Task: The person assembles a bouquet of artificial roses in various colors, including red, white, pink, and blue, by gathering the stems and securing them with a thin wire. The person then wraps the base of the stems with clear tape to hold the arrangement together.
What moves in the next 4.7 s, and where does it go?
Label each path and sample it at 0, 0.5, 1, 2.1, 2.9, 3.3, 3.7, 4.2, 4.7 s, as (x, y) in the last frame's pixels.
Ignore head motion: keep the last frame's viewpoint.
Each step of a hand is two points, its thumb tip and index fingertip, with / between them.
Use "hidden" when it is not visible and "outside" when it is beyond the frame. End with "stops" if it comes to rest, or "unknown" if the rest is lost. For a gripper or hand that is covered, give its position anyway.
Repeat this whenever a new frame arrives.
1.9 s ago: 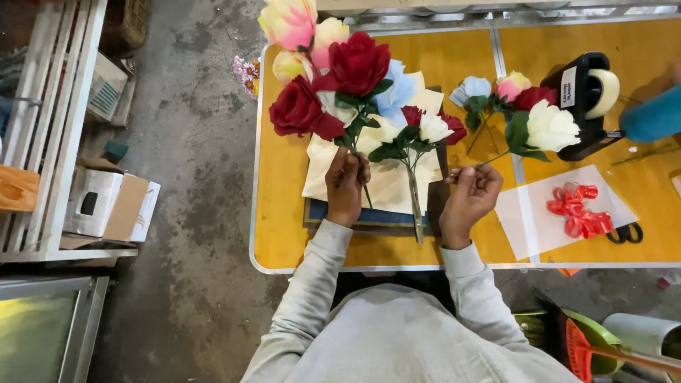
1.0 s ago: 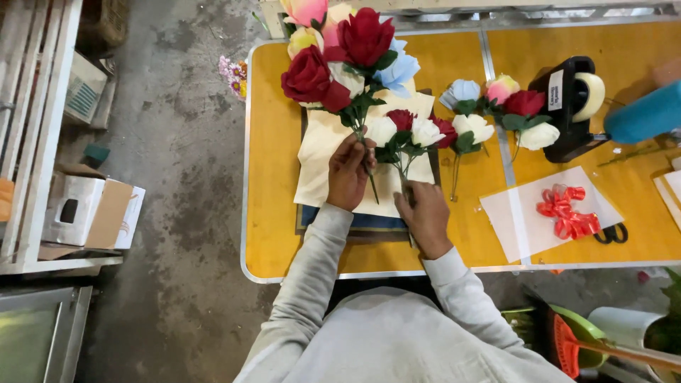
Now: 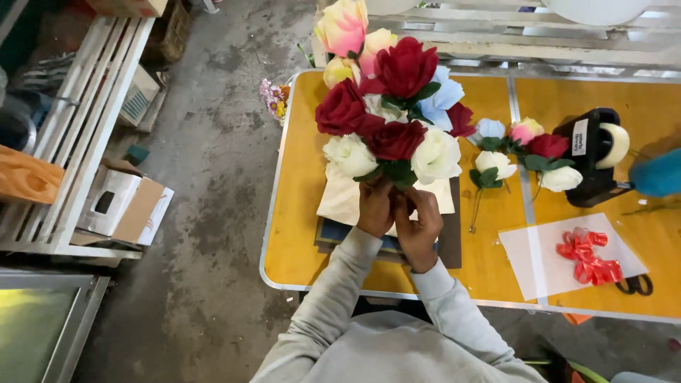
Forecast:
mixed-color artificial rose bouquet: (385, 106) (402, 106) (399, 106) (432, 103) (384, 41) (439, 132) (412, 109) (432, 103) (450, 60)
red and white rose sprig: (396, 155) (409, 152) (407, 155) (427, 150) (382, 54) (433, 169) (461, 186) (452, 141) (441, 109)
left hand: (396, 179)/(394, 172) (397, 178)/(402, 177) (398, 176)/(401, 179) (417, 178)/(424, 166) (387, 102)/(388, 93) (434, 198)/(431, 193) (413, 191)/(412, 185) (422, 187)/(417, 166) (427, 145)/(422, 127)
right hand: (403, 193)/(403, 189) (408, 188)/(407, 185) (405, 198)/(407, 188) (417, 191)/(419, 186) (455, 250)/(454, 244) (426, 238)/(435, 225) (447, 252)/(452, 239) (426, 202)/(425, 188) (399, 178)/(409, 159)

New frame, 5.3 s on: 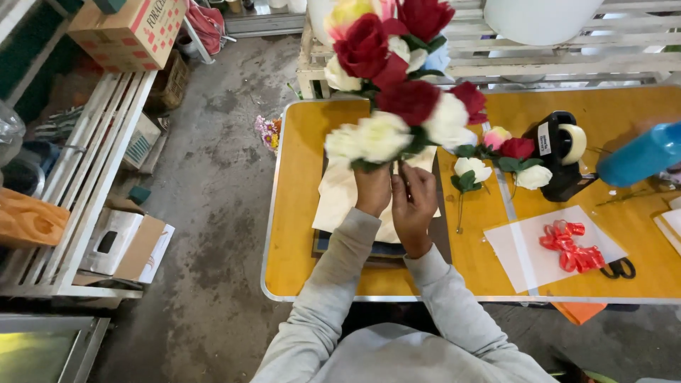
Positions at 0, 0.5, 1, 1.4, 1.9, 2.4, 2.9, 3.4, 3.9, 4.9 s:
mixed-color artificial rose bouquet: (389, 74) (412, 94) (417, 100) (405, 101) (404, 103) (397, 109) (407, 103) (409, 104) (414, 14) (400, 24)
red and white rose sprig: (404, 130) (415, 149) (443, 144) (431, 146) (405, 141) (407, 149) (410, 142) (409, 152) (411, 69) (408, 59)
left hand: (390, 150)/(383, 133) (393, 164)/(383, 145) (408, 170)/(391, 150) (405, 179)/(388, 155) (399, 171)/(400, 166) (401, 177)/(402, 175) (405, 168)/(403, 158) (400, 175)/(403, 170) (398, 107)/(406, 109) (394, 105)/(402, 111)
right hand: (403, 176)/(406, 164) (399, 185)/(402, 180) (408, 180)/(416, 174) (401, 184)/(407, 175) (399, 191)/(403, 178) (402, 192)/(405, 183) (403, 195)/(408, 185) (406, 195)/(410, 188) (404, 123)/(410, 118) (404, 116)/(412, 107)

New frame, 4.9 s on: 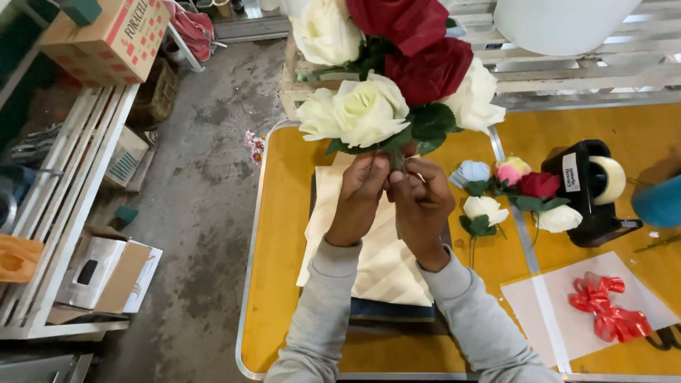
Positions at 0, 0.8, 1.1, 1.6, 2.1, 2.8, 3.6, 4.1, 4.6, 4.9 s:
mixed-color artificial rose bouquet: (392, 59) (411, 64) (384, 59) (445, 87) (409, 133) (414, 152) (421, 148) (451, 164) (437, 166) (421, 158)
red and white rose sprig: (402, 102) (410, 122) (390, 113) (427, 137) (402, 173) (408, 189) (414, 192) (437, 201) (429, 201) (418, 193)
left hand: (386, 158)/(397, 164) (395, 158)/(392, 188) (384, 150)/(395, 166) (412, 172)/(423, 181) (390, 216)/(389, 205) (384, 227)/(384, 210) (388, 231)/(387, 211) (404, 238)/(404, 217) (399, 235)/(395, 212) (391, 231)/(387, 207)
right hand: (399, 173)/(409, 162) (399, 176)/(407, 172) (389, 170)/(394, 162) (445, 230)/(442, 216) (402, 204)/(396, 202) (401, 219)/(404, 237) (401, 221)/(399, 231) (411, 220)/(412, 230) (406, 221)/(406, 232) (402, 226)/(402, 237)

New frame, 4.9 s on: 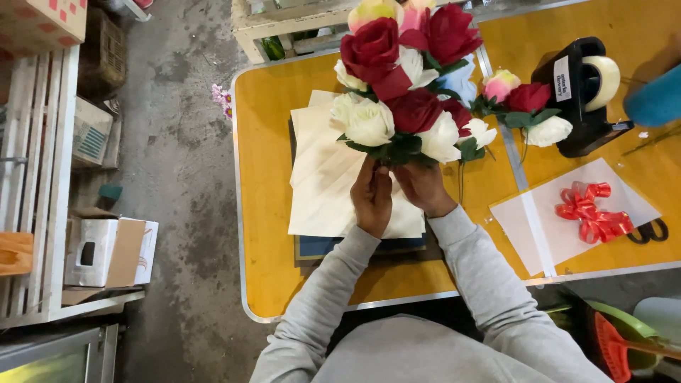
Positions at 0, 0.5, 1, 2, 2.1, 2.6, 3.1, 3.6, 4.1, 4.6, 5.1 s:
mixed-color artificial rose bouquet: (404, 85) (426, 94) (421, 92) (401, 78) (384, 83) (406, 87) (403, 82) (338, 70) (351, 71) (360, 62) (362, 76)
red and white rose sprig: (404, 126) (417, 137) (416, 133) (405, 126) (396, 129) (407, 140) (404, 134) (356, 113) (342, 124) (349, 123) (376, 127)
left hand: (380, 169)/(373, 145) (390, 173)/(387, 149) (386, 172)/(381, 149) (388, 165)/(397, 166) (385, 168)/(393, 171) (387, 177)/(386, 183) (379, 171)/(385, 169) (352, 155)/(353, 140) (361, 160)/(369, 160) (364, 162)/(370, 156) (363, 164)/(370, 165)
right hand: (391, 163)/(392, 175) (399, 158)/(398, 171) (397, 164)/(394, 177) (393, 154)/(390, 166) (391, 163)/(387, 172) (396, 157)/(393, 149) (409, 138)/(404, 128) (426, 146)/(414, 138) (307, 111)/(311, 68) (316, 121)/(292, 104) (376, 75)/(376, 26)

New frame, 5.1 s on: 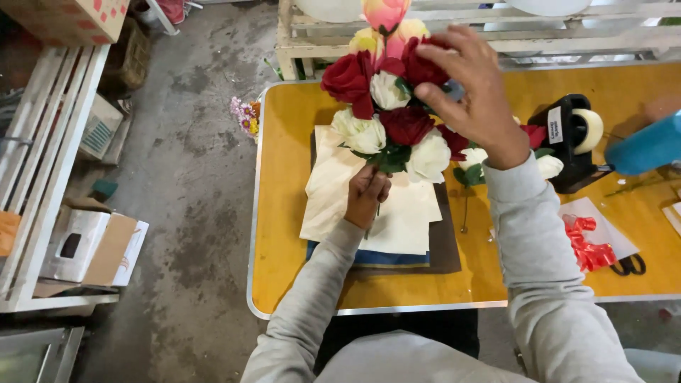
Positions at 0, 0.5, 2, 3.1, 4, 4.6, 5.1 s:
mixed-color artificial rose bouquet: (392, 96) (385, 94) (406, 105) (388, 95) (420, 88) (382, 90) (401, 102)
red and white rose sprig: (398, 140) (391, 138) (413, 152) (391, 135) (396, 132) (387, 136) (406, 147)
left hand: (383, 172)/(389, 174) (378, 171)/(383, 169) (390, 180)/(388, 188) (378, 166)/(380, 179) (412, 157)/(413, 164) (390, 161)/(389, 172) (390, 163)/(390, 174)
right hand: (421, 84)/(425, 46) (443, 86)/(446, 79) (432, 60)/(428, 58) (504, 48)/(492, 40) (402, 184)/(403, 175) (403, 185)/(402, 174) (399, 192)/(399, 179)

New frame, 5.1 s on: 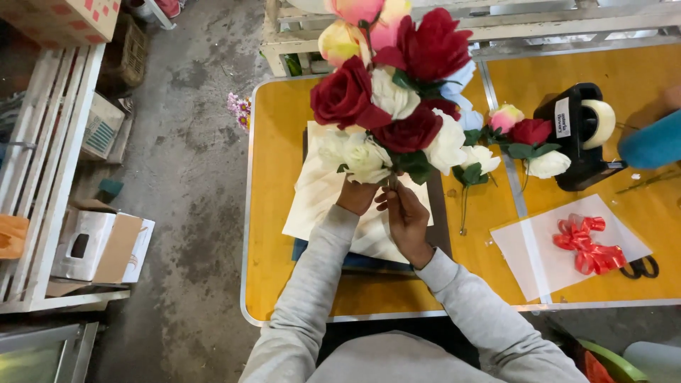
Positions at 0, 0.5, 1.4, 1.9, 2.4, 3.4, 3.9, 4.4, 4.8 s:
mixed-color artificial rose bouquet: (392, 100) (391, 93) (381, 96) (407, 50) (424, 9) (402, 2) (416, 15) (470, 45) (461, 41)
red and white rose sprig: (398, 147) (397, 141) (380, 140) (395, 97) (420, 57) (404, 59) (410, 60) (454, 75) (450, 75)
left hand: (382, 164)/(382, 176) (384, 168)/(384, 169) (375, 176)/(384, 168) (377, 139)/(387, 132) (398, 124)/(412, 109) (392, 120)/(404, 122) (390, 125)/(402, 130) (440, 144)/(454, 146) (436, 142)/(445, 145)
right hand: (391, 195)/(390, 182) (394, 195)/(392, 183) (384, 194)/(382, 186) (388, 128)/(381, 145) (403, 97)/(395, 118) (400, 98)/(396, 137) (405, 101)/(399, 123) (641, 148)/(637, 141) (608, 138)/(601, 151)

